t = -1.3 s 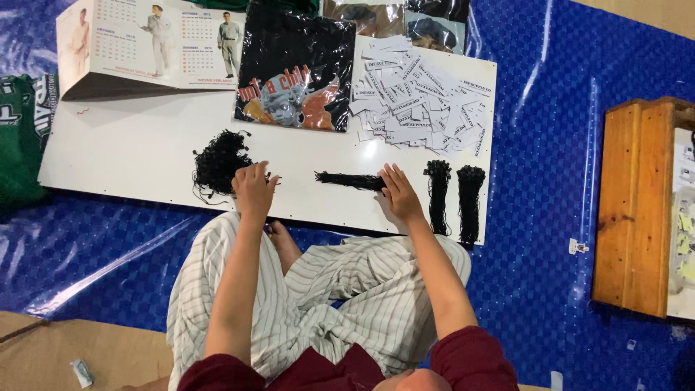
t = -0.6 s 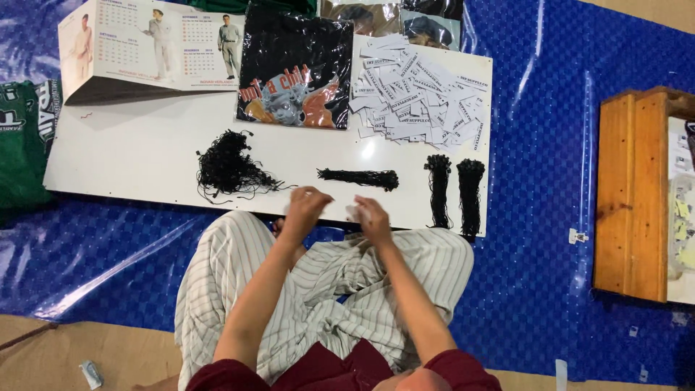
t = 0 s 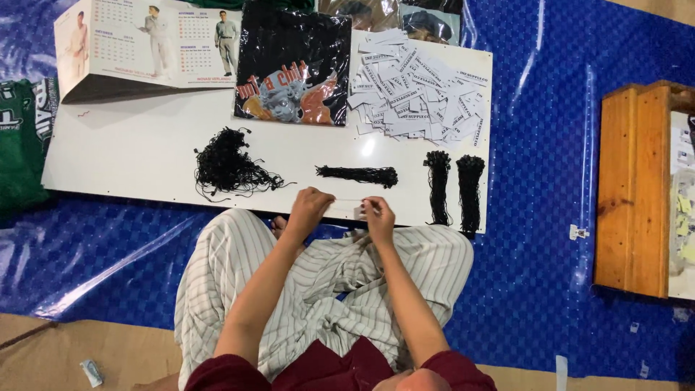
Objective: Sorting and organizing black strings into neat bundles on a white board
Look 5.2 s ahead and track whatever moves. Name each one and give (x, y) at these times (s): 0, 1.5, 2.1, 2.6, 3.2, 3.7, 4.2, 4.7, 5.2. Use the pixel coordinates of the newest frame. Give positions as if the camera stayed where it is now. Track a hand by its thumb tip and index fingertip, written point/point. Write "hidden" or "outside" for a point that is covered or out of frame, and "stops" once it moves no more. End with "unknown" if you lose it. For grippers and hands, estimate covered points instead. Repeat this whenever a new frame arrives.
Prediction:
tangled pile of black strings: (228, 164) (228, 164) (225, 163) (261, 170) (264, 171) (253, 163) (254, 165) (243, 163) (242, 163)
left hand: (333, 201)/(335, 199) (262, 171)/(256, 165) (248, 141)/(247, 148) (323, 188)/(320, 183) (313, 196)/(315, 191) (287, 177)/(284, 175) (285, 181)/(280, 176) (272, 174)/(268, 161) (274, 172)/(274, 161)
right hand: (365, 201)/(363, 200) (395, 183)/(399, 181) (395, 184)/(398, 182) (346, 197)/(346, 189) (326, 191)/(323, 192) (341, 204)/(337, 208) (341, 204)/(337, 207) (351, 203)/(347, 207) (357, 204)/(351, 209)

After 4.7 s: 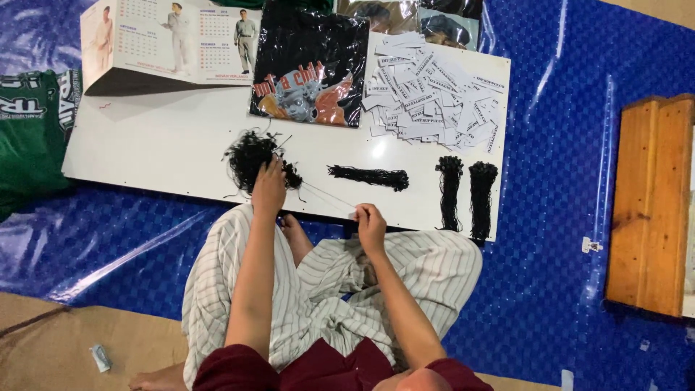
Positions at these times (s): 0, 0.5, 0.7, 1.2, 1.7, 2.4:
tangled pile of black strings: (256, 161) (255, 161) (257, 163) (252, 164) (260, 161) (274, 157)
left hand: (284, 173)/(280, 159) (286, 171)/(286, 160) (290, 178)/(288, 172) (224, 172)/(218, 173) (248, 168)/(243, 158) (269, 171)/(266, 159)

